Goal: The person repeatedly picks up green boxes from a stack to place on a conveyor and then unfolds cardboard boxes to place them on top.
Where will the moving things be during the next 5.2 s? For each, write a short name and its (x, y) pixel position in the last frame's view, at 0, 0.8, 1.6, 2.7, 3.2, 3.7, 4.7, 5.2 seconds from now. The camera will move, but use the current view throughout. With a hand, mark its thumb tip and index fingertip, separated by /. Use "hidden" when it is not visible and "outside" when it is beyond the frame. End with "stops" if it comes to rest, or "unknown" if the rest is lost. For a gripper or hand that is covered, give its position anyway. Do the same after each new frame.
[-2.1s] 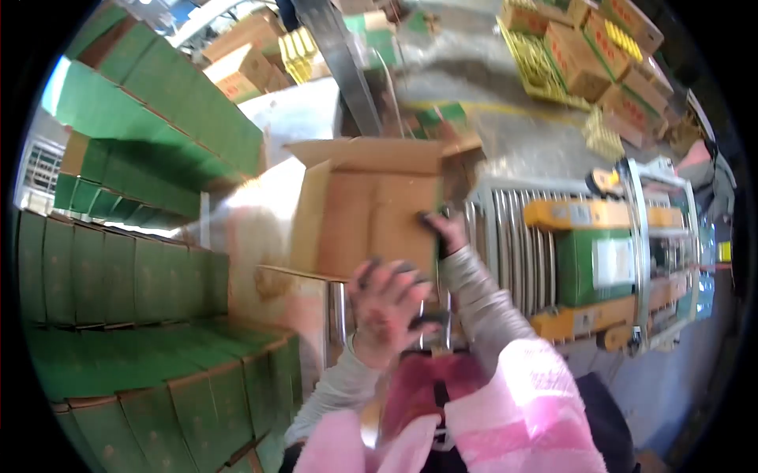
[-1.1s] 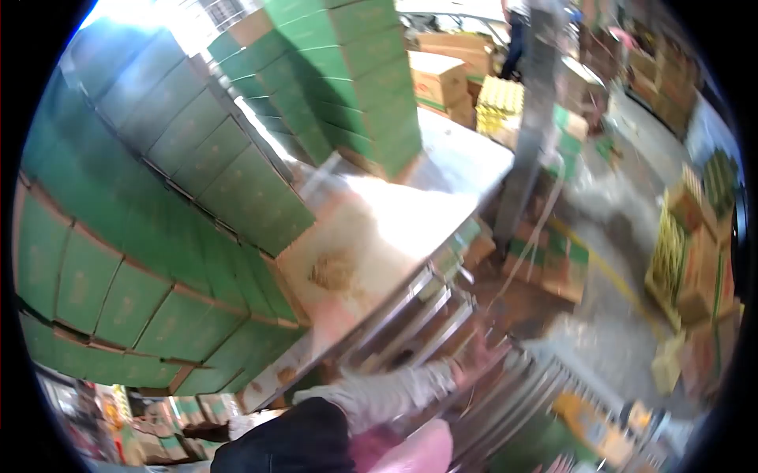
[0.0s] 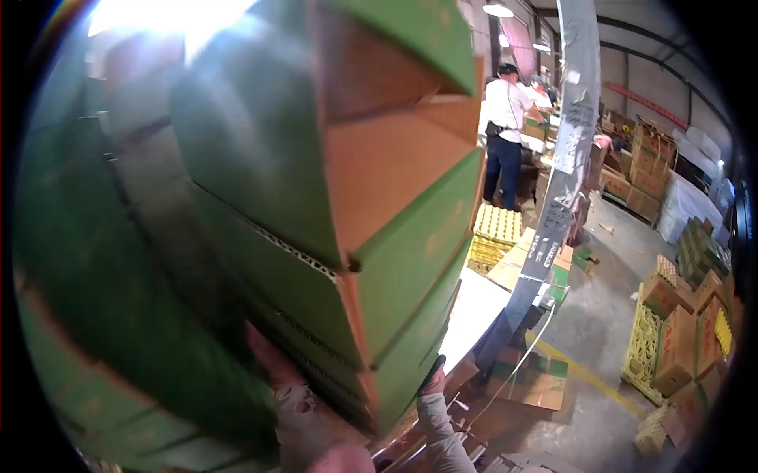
green cardboard box: (355, 47) hidden outside outside hidden hidden hidden hidden
green cardboard box: (338, 195) (284, 246) (284, 246) (284, 246) (290, 224) outside hidden hidden
green cardboard box: (349, 302) (330, 324) (330, 324) (330, 324) (330, 324) (330, 324) (333, 337) outside
right hand: (445, 357)/(422, 357) (542, 112)/(463, 101) outside outside (534, 329)/(497, 282) outside (496, 457)/(512, 421) outside

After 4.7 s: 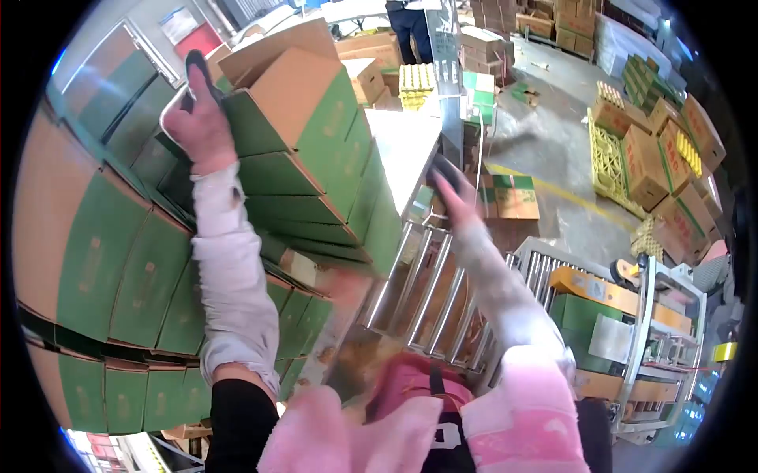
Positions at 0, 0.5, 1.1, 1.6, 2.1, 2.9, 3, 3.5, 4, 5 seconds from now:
green cardboard box: (284, 118) (513, 278) (555, 317) (590, 324) hidden hidden hidden hidden hidden hidden
green cardboard box: (314, 171) (314, 171) (314, 171) (328, 148) (514, 309) (578, 332) stops
green cardboard box: (334, 201) (334, 201) (334, 201) (334, 201) (334, 201) (327, 176) (342, 173) (494, 305) (515, 315) (561, 326)
left hand: (195, 65)/(195, 74) (466, 317)/(475, 299) (524, 325)/(518, 302) (264, 158)/(254, 151) (495, 333)/(499, 317) (289, 173)/(279, 168) (334, 198)/(328, 188) (463, 336)/(469, 322) (497, 354)/(513, 339) (558, 399)/(562, 393)
right hand: (434, 178)/(442, 161) (554, 288)/(569, 276) (544, 332)/(551, 312) (410, 160)/(399, 165) (552, 322)/(562, 309) (466, 244)/(470, 233) (415, 192)/(402, 197) (542, 314)/(545, 305) (559, 420)/(556, 417) (649, 382)/(655, 384)

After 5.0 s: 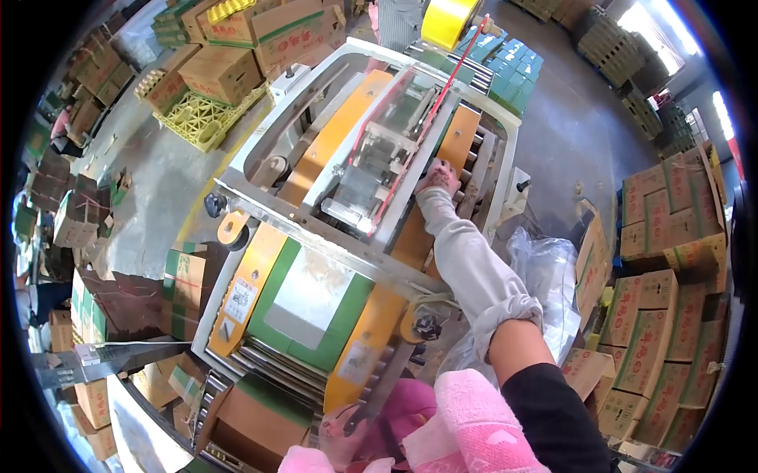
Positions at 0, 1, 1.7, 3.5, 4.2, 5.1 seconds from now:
green cardboard box: (255, 432) (249, 429) (277, 411) hidden hidden hidden
green cardboard box: outside outside outside (258, 395) (293, 318) hidden
green cardboard box: outside outside outside outside (252, 406) (238, 420)
left hand: (363, 422)/(357, 409) outside/(258, 462) (289, 451)/(261, 448) outside (271, 461)/(253, 452) outside
right hand: (425, 181)/(433, 167) (255, 425)/(250, 423) (293, 438)/(268, 431) (253, 403)/(239, 388) (261, 374)/(258, 350) (216, 458)/(206, 439)

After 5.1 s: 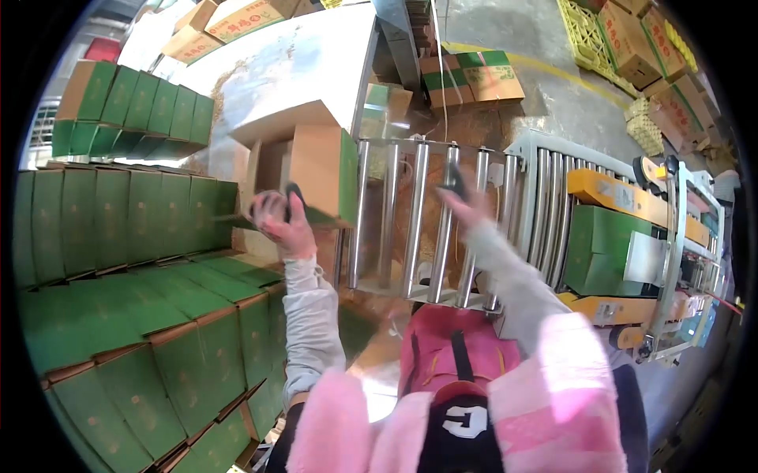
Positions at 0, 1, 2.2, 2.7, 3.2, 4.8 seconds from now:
green cardboard box: (298, 171) (568, 241) hidden hidden hidden hidden
green cardboard box: (80, 225) hidden (155, 302) (167, 291) (182, 277) (182, 277)
green cardboard box: (114, 221) hidden (222, 314) (229, 294) (237, 273) (237, 273)
green cardboard box: (147, 219) hidden (262, 312) (269, 291) (276, 270) (276, 270)
green cardboard box: (195, 216) hidden (292, 297) (302, 279) (311, 262) (311, 262)
left hand: (294, 198)/(291, 201) (555, 250)/(533, 216) (277, 351)/(256, 353) (305, 325)/(273, 323) unknown
right hand: (446, 195)/(454, 170) (579, 227)/(586, 202) (201, 258)/(218, 261) (235, 173)/(234, 180) unknown

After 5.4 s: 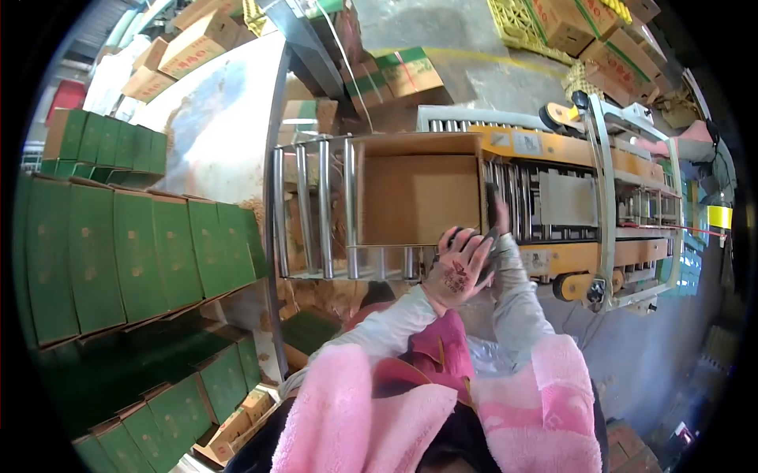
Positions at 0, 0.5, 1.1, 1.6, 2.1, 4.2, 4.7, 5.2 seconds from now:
green cardboard box: hidden hidden hidden hidden hidden hidden (363, 72) (440, 200)
left hand: (485, 273)/(484, 245) (398, 224)/(375, 188) unknown
right hand: (492, 194)/(482, 186) (402, 166)/(403, 143) unknown

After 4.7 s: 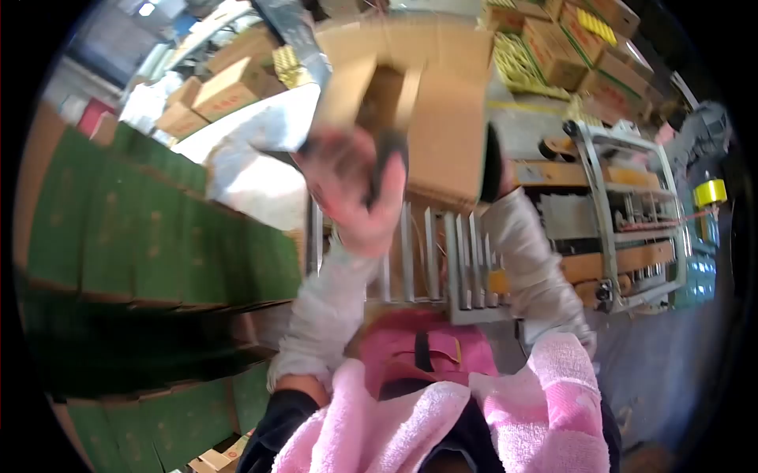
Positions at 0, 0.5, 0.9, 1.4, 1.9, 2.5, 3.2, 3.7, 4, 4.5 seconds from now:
green cardboard box: (403, 118) (460, 228) (496, 227) hidden hidden hidden hidden hidden hidden hidden
green cardboard box: (53, 225) (53, 225) (53, 225) (51, 187) hidden (461, 225) (467, 222) (491, 232) (500, 321) hidden
green cardboard box: (107, 236) (107, 236) (107, 236) (107, 236) (107, 236) (107, 236) (107, 236) (107, 236) (65, 202) (393, 131)
left hand: (397, 163)/(374, 160) (452, 276)/(448, 243) (462, 232)/(443, 207) unknown
right hand: (493, 131)/(467, 120) (491, 231)/(487, 225) (490, 241)/(483, 216) (103, 151)/(94, 130) unknown

